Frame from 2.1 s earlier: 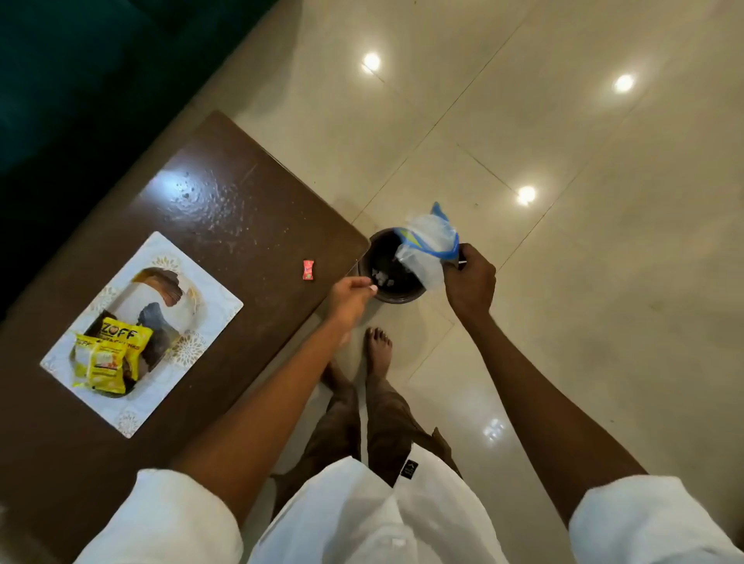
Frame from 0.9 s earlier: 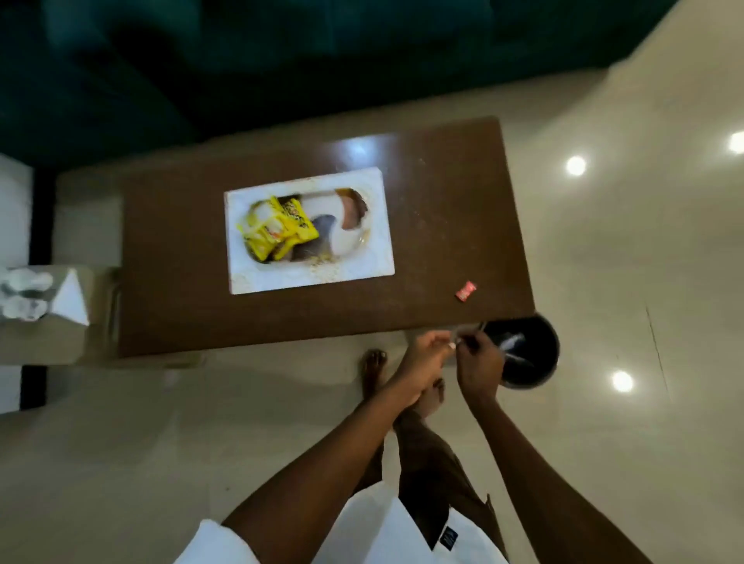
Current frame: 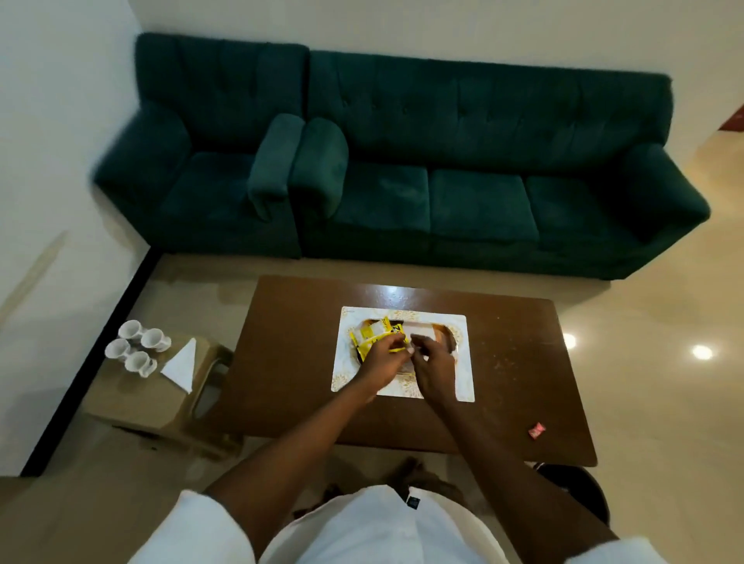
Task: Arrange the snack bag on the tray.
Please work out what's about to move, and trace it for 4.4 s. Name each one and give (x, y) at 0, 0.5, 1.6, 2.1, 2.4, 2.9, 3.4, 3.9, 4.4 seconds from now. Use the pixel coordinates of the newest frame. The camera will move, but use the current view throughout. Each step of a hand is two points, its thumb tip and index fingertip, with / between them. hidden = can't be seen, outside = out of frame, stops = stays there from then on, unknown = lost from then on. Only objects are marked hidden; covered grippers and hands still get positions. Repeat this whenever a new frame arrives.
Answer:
yellow snack bag: (395, 330) (395, 330) (393, 330) (377, 323) (373, 329) (370, 325) (373, 320) (373, 317) (374, 312)
yellow snack bag: (367, 337) (367, 337) (392, 353) (404, 323) (395, 342) (390, 357) (390, 357) (390, 357) (399, 353)
left hand: (410, 347)/(407, 337) (393, 274)/(383, 264) (398, 333)/(368, 325) (373, 327)/(371, 325) (367, 339)/(355, 334) (367, 339)/(353, 328) (358, 328)/(356, 326) (354, 320)/(345, 323) (390, 345)/(387, 355)
right hand: (415, 347)/(412, 336) (421, 264)/(430, 256) (397, 343)/(398, 346) (398, 328)/(410, 325) (396, 353)/(402, 342) (381, 322)/(395, 331) (381, 328)/(392, 328) (395, 325)/(403, 328) (397, 348)/(402, 356)

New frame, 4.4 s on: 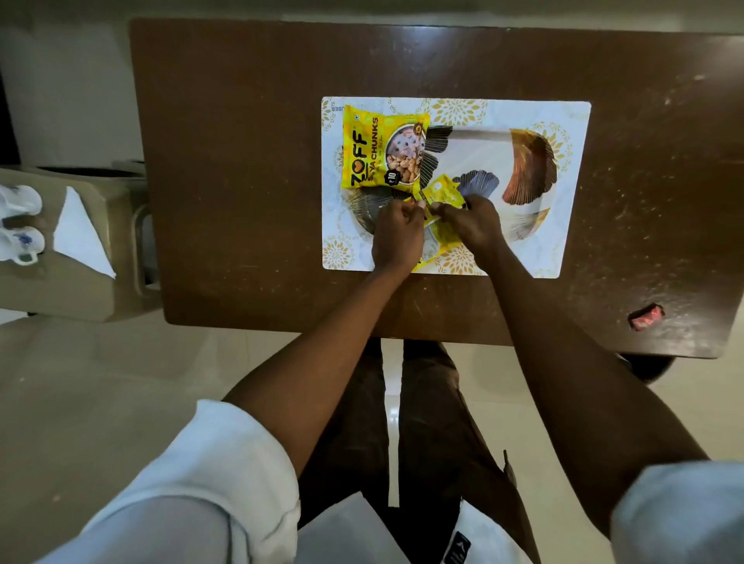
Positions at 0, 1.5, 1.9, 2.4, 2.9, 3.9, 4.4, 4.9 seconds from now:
yellow snack bag: (437, 217) (393, 221) (386, 218) (380, 210) stops
left hand: (420, 198)/(413, 213) (386, 219)/(373, 196) (373, 219)/(358, 210) (358, 195)/(342, 191) (356, 197)/(342, 181) (345, 173)/(342, 176) (361, 233)/(349, 228) (358, 231)/(350, 225)
right hand: (435, 202)/(443, 213) (415, 222)/(434, 210) (408, 205)/(416, 218) (408, 206)/(417, 202) (415, 200)/(420, 194) (424, 199)/(426, 187) (417, 231)/(423, 225) (415, 228)/(418, 224)

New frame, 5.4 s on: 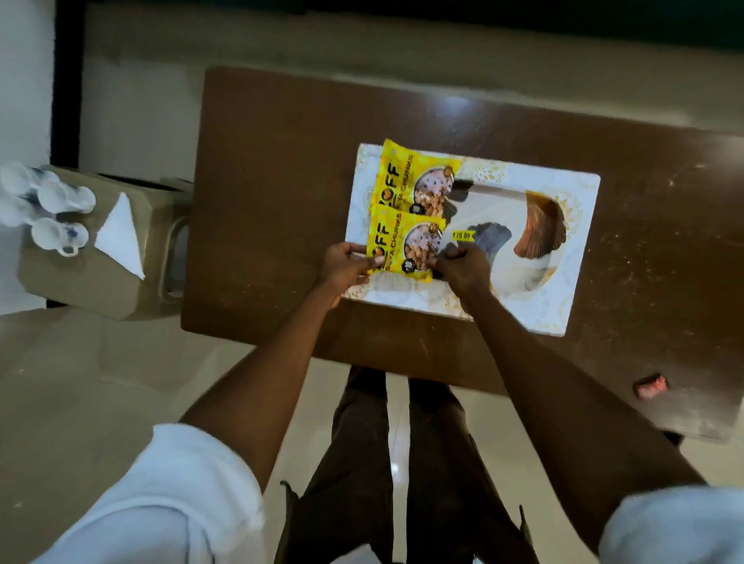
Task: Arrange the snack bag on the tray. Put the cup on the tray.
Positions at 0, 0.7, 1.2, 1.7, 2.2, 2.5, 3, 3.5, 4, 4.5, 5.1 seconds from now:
small white cup: (58, 235) (58, 235) (58, 235) (58, 235) (58, 235) (58, 235) (59, 232) (53, 227) outside hidden hidden
small white cup: (67, 198) (67, 198) (67, 198) (67, 198) (67, 198) (67, 198) (68, 200) (62, 203) outside hidden hidden

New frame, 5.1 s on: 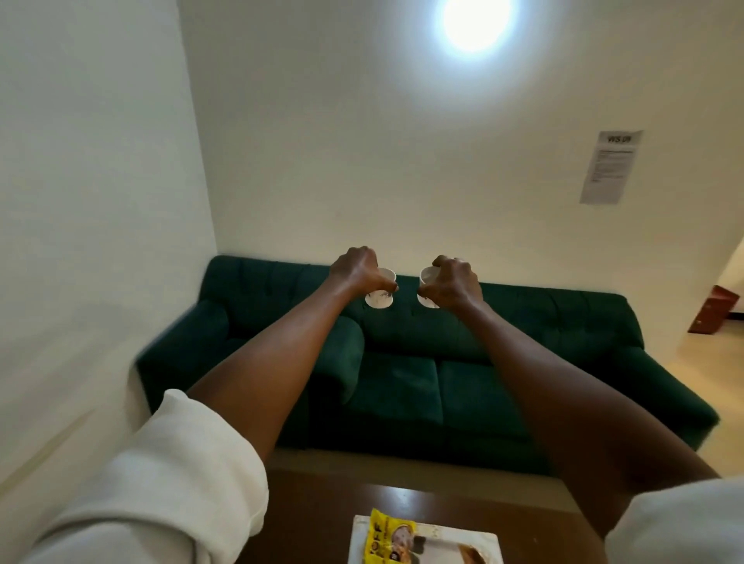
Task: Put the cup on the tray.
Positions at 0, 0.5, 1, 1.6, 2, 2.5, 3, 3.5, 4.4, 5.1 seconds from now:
small white cup: (380, 287) (433, 290) (428, 316) (414, 463) (425, 533) (426, 546) stops
small white cup: (429, 287) (476, 289) (467, 314) (439, 466) (448, 536) (443, 547) stops
left hand: (397, 292)/(373, 279) (450, 295)/(426, 280) (440, 323)/(421, 309) (423, 473)/(410, 460) (434, 549)/(420, 528) (437, 558)/(422, 536) (437, 559)/(421, 534) (432, 552)/(412, 516) (269, 269)/(226, 243) outside
right hand: (418, 289)/(434, 268) (465, 292)/(482, 271) (457, 314)/(475, 303) (431, 474)/(445, 460) (442, 546)/(452, 528) (435, 555)/(447, 535) (436, 556)/(447, 534) (446, 556)/(466, 527) (337, 253)/(351, 232) (38, 256)/(71, 224)

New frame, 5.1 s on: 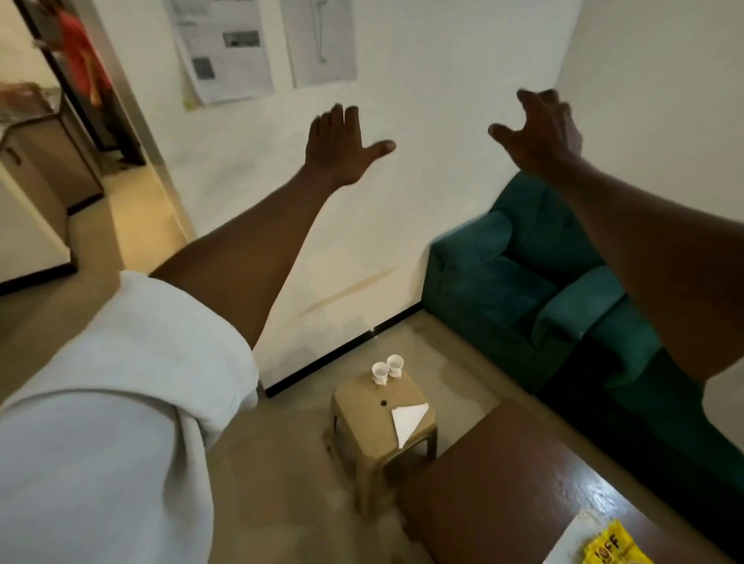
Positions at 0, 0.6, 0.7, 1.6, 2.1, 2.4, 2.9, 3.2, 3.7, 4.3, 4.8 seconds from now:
small white cup: (380, 372) (380, 372) (380, 372) (384, 370) (391, 336) (425, 289) (644, 214) outside outside outside outside
small white cup: (395, 365) (395, 365) (395, 365) (390, 367) (400, 336) (434, 291) (698, 227) outside outside outside outside
left hand: (388, 144)/(345, 117) (372, 259)/(349, 249) (375, 286)/(357, 277) (389, 376)/(381, 361) (395, 341)/(388, 326) (429, 297)/(424, 281) (644, 233)/(650, 204) outside outside outside outside
right hand: (489, 129)/(517, 100) (403, 254)/(411, 238) (398, 287)/(403, 269) (393, 375)/(388, 360) (398, 344)/(398, 327) (432, 301)/(437, 279) (682, 238)/(703, 215) outside outside outside outside

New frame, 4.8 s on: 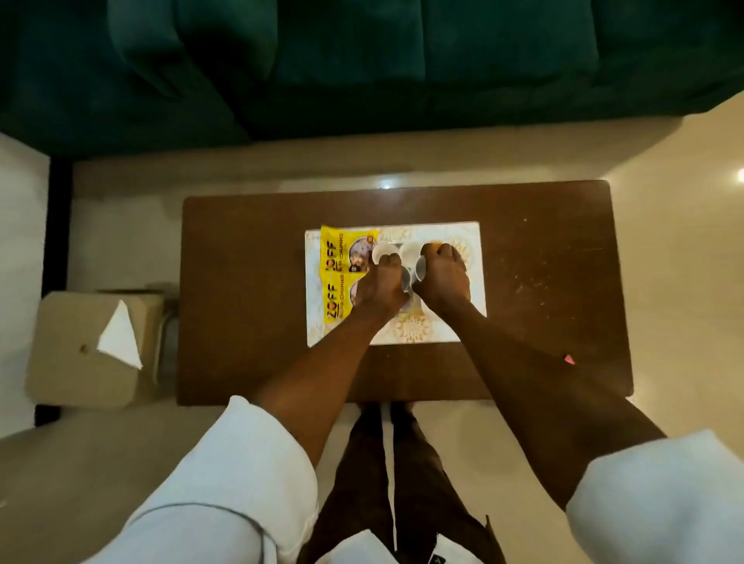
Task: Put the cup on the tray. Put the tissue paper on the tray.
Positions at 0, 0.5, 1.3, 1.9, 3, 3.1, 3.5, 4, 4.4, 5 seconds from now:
small white cup: (403, 279) (397, 294) (392, 293) (380, 295) hidden hidden hidden hidden hidden hidden
small white cup: (421, 271) (411, 288) (409, 290) (407, 292) hidden hidden hidden hidden hidden hidden
left hand: (403, 298)/(395, 272) (397, 310)/(392, 277) (391, 307)/(390, 275) (379, 309)/(358, 271) unknown
right hand: (414, 285)/(425, 259) (406, 301)/(418, 274) (395, 299)/(417, 274) (403, 297)/(432, 267) unknown

